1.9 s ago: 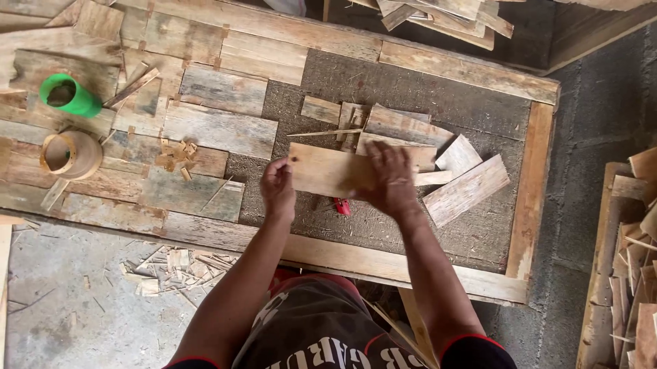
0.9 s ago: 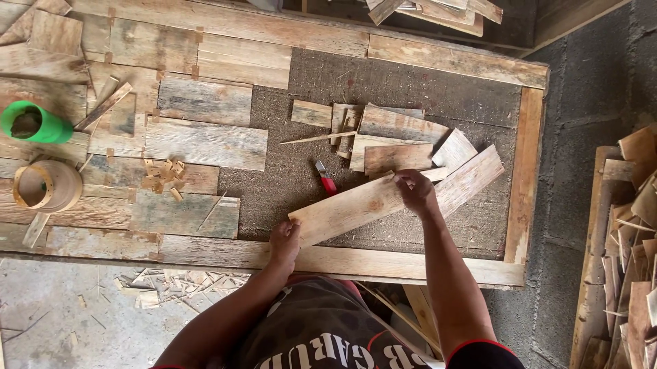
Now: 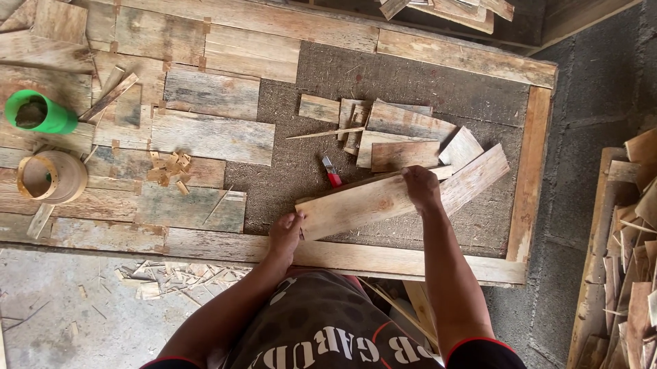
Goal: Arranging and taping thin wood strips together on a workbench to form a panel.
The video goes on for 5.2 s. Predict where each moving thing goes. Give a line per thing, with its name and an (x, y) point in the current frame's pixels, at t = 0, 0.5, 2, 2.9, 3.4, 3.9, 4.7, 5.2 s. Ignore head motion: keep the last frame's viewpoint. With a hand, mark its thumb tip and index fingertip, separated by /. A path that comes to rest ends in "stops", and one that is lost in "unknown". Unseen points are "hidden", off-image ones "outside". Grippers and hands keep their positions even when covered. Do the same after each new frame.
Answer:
pale wood strip with a dark knot: (355, 206) (355, 159) (359, 71) (353, 65) stops
left hand: (302, 211)/(305, 217) (298, 142)/(295, 140) (309, 38)/(306, 35) (289, 46)/(297, 45) (290, 55)/(303, 47) (284, 62)/(304, 48) (301, 70)/(301, 46) (299, 72)/(299, 48)
right hand: (401, 171)/(399, 176) (415, 128)/(410, 131) (424, 68)/(417, 70) (411, 57)/(407, 62) stops

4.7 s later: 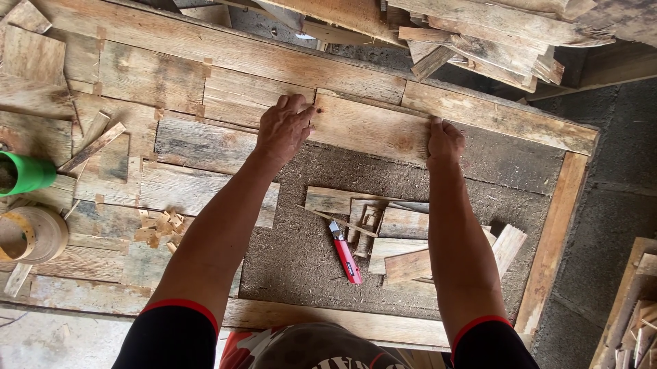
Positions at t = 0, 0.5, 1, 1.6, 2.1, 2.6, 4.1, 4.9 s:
pale wood strip with a dark knot: (371, 128) (372, 128) (375, 127) (376, 128) (396, 135) (277, 195) (261, 212) (275, 212)
left hand: (311, 133)/(313, 107) (308, 133)/(311, 106) (309, 133)/(313, 107) (307, 129)/(315, 106) (315, 134)/(297, 114) (298, 222)/(297, 219) (265, 233)/(242, 222) (271, 229)/(247, 218)
right hand: (437, 118)/(430, 123) (440, 118)/(431, 121) (445, 130)/(447, 123) (441, 121)/(441, 123) (472, 157)/(461, 162) (343, 227)/(334, 231) (304, 246)/(305, 240) (310, 245)/(311, 239)

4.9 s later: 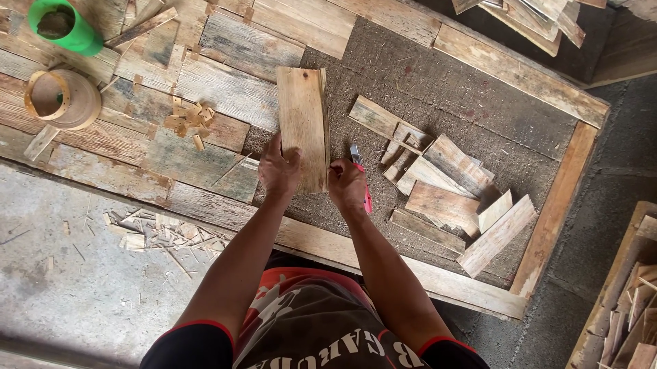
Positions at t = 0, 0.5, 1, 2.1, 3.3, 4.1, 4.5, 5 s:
red utility knife: (361, 178) (361, 178) (361, 178) (361, 178) (334, 99) stops
left hand: (297, 146)/(277, 128) (300, 153)/(278, 129) (309, 151)/(299, 117) (333, 135)/(330, 104) (330, 131)/(331, 109) stops
right hand: (331, 170)/(332, 166) (332, 170)/(333, 157) (332, 169)/(333, 156) (338, 170)/(337, 156) (335, 123)/(341, 89) (338, 123)/(343, 92) (338, 118)/(341, 91) (337, 126)/(341, 92)

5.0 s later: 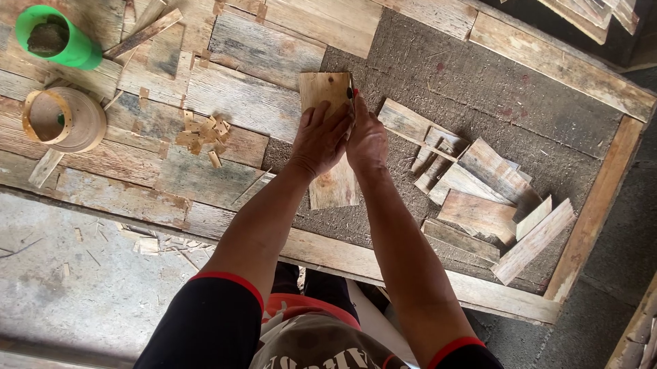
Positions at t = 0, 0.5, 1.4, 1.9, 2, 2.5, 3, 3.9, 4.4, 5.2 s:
red utility knife: (354, 98) (354, 107) (356, 120) (357, 122) (357, 121) (358, 126) (359, 136) (359, 146) (359, 155) (362, 177)
right hand: (356, 129)/(361, 92) (368, 133)/(362, 100) (368, 137)/(362, 111) (367, 137)/(364, 113) (368, 139)/(364, 113) (367, 139)/(360, 117) (368, 149)/(364, 129) (368, 161)/(363, 139) (368, 175)/(362, 154) (372, 196)/(366, 175)

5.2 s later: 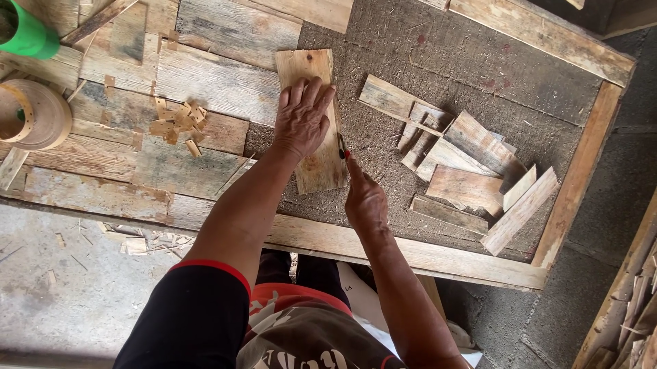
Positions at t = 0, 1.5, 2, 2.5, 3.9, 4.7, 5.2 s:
red utility knife: (346, 158) (358, 210) (355, 173) (350, 159) (375, 141) (410, 190) (414, 195)
thin wood sliver: hidden hidden hidden hidden (340, 119) (340, 119) (372, 139)
left hand: (320, 117)/(329, 84) (342, 122)/(331, 82) (335, 115)/(334, 79) (336, 117)/(331, 82) (341, 123)/(331, 81) (331, 113)/(331, 80) (327, 103)/(319, 75)
right hand: (357, 176)/(349, 156) (372, 236)/(364, 209) (367, 190)/(359, 164) (361, 178)/(357, 151) (354, 162)/(358, 163) (411, 210)/(408, 201) (385, 180)/(387, 185)

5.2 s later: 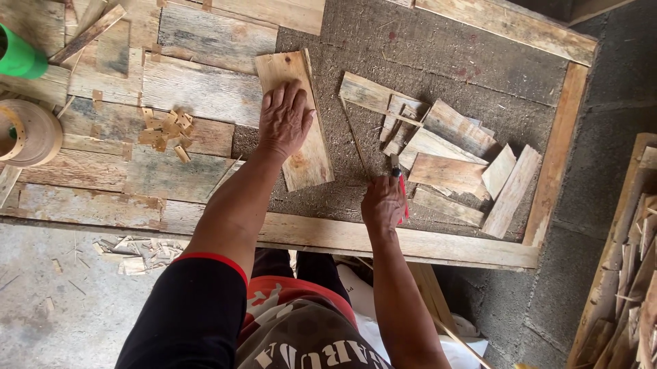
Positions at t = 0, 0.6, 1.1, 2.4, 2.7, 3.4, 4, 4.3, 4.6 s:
pale wood strip with a dark knot: (295, 120) (287, 113) (291, 128) (300, 140) (305, 141) (350, 111) (381, 40) (384, 30) (387, 30)
left hand: (311, 112)/(301, 87) (297, 129)/(295, 126) (179, 257)/(189, 253) (299, 182)/(298, 181) (312, 186)/(310, 186) (292, 56)/(288, 47) outside outside (336, 40)/(327, 0)
right hand: (373, 180)/(376, 184) (333, 193)/(325, 195) (324, 189)/(325, 193) (337, 184)/(343, 188) (354, 177)/(349, 180) (416, 115)/(410, 117) (448, 31)/(440, 43) (445, 26)/(440, 37) (443, 25)/(439, 38)

